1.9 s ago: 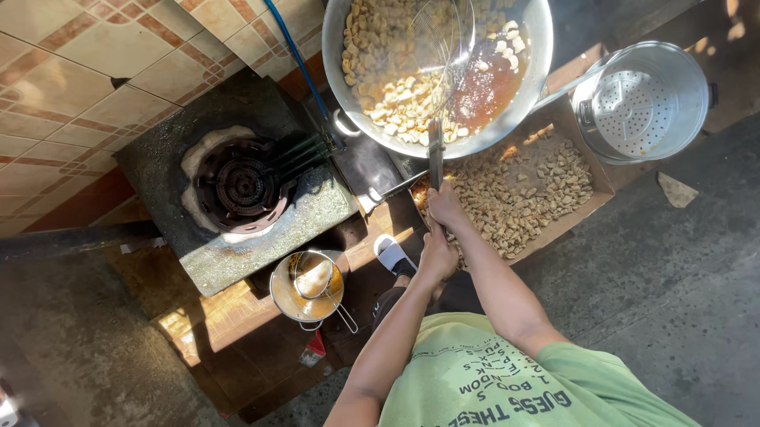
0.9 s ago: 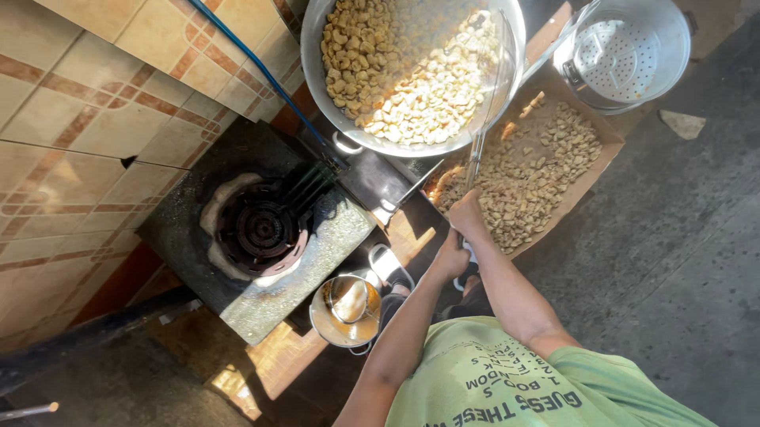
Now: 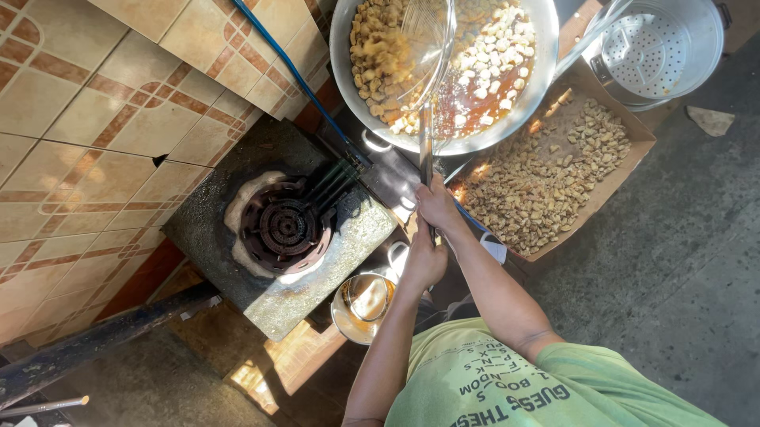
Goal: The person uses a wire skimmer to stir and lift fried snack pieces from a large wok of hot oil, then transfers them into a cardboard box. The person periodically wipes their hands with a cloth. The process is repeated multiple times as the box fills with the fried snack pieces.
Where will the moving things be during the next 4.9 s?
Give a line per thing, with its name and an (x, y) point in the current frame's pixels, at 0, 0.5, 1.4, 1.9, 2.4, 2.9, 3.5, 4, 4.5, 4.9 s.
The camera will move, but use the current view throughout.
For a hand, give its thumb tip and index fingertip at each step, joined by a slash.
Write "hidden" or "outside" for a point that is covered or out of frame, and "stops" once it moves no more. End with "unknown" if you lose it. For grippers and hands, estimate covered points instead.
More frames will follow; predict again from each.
long-handled wire skimmer: (427, 101) (471, 116) (540, 160) (533, 134) (531, 97) (506, 38) (469, 28) (455, 75) (465, 108) (499, 126)
left hand: (440, 245)/(421, 206) (515, 233)/(488, 209) (536, 275)/(528, 242) (537, 242)/(520, 215) (559, 225)/(538, 202) (538, 178)/(526, 154) (500, 161)/(491, 138) (488, 179)/(475, 156) (508, 216)/(493, 193) (556, 211)/(541, 187)
right hand: (422, 189)/(429, 184) (474, 191)/(480, 182) (547, 245)/(554, 240) (562, 211)/(574, 182) (573, 151)/(571, 135) (552, 99)/(549, 90) (511, 67)/(503, 59) (502, 104)/(497, 100) (532, 136)/(522, 123) (575, 155)/(562, 143)

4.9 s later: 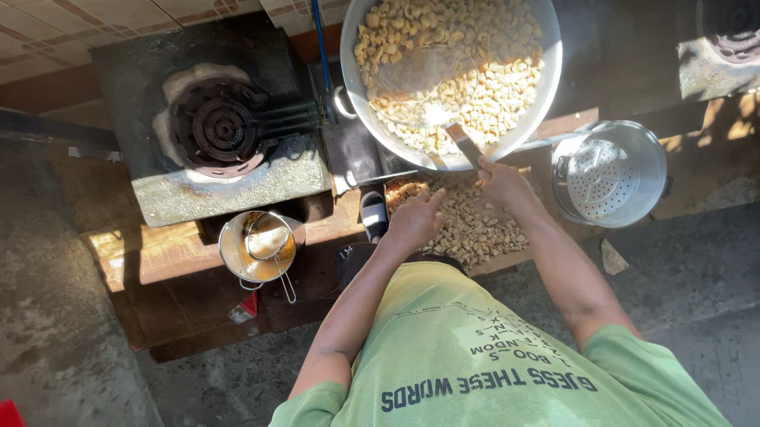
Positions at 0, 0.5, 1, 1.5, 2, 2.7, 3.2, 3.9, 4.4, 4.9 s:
long-handled wire skimmer: (445, 116) (471, 132) (507, 120) (519, 67) (507, 34) (460, 70) (467, 82) (521, 112) (534, 93) (540, 7)
left hand: (438, 217)/(440, 190) (450, 244)/(449, 217) (473, 237)/(477, 212) (482, 209)/(487, 185) (474, 166)/(477, 142) (475, 191)/(477, 165) (480, 224)/(480, 196) (576, 239)/(564, 215) (591, 241)/(580, 216) (627, 165)/(611, 143)
right hand: (485, 181)/(486, 165) (516, 188)/(515, 168) (530, 188)/(537, 171) (536, 135)/(541, 123) (531, 99)/(534, 92) (508, 124)/(509, 110) (531, 126)/(526, 105) (581, 134)/(572, 111) (590, 129)/(586, 110) (604, 44)/(595, 30)

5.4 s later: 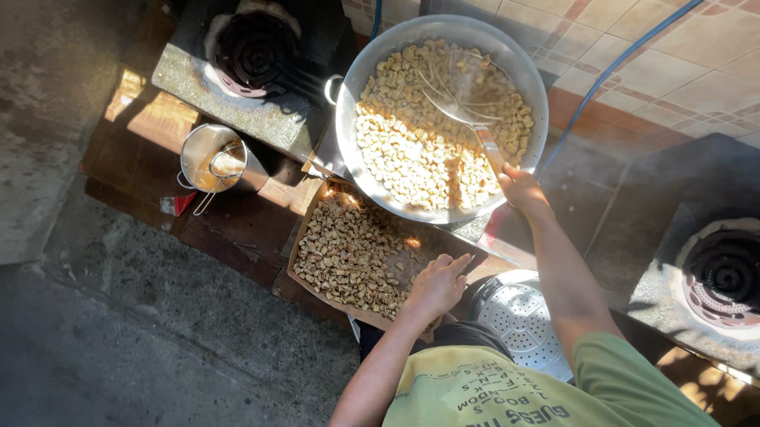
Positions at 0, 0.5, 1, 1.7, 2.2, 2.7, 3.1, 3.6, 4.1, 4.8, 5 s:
long-handled wire skimmer: (475, 122) (445, 146) (459, 174) (476, 189) (470, 189) (518, 96) (478, 146) (460, 171) (465, 163) (450, 125) (462, 154)
left hand: (464, 278)/(467, 254) (463, 299)/(464, 273) (467, 313)/(464, 287) (463, 320)/(460, 295) (461, 309)/(458, 282) (468, 309)/(465, 281) (450, 310)/(448, 281) (441, 310)/(442, 280) (443, 317)/(439, 288) (447, 317)/(444, 286) (447, 322)/(446, 291)
right hand: (501, 179)/(506, 168) (483, 190)/(481, 178) (505, 219)/(506, 201) (520, 231)/(521, 215) (509, 245)/(510, 241) (555, 153)/(564, 145) (512, 197)/(522, 185) (507, 239)/(513, 231) (509, 201)/(520, 197) (513, 152)/(518, 143) (530, 185)/(539, 176)

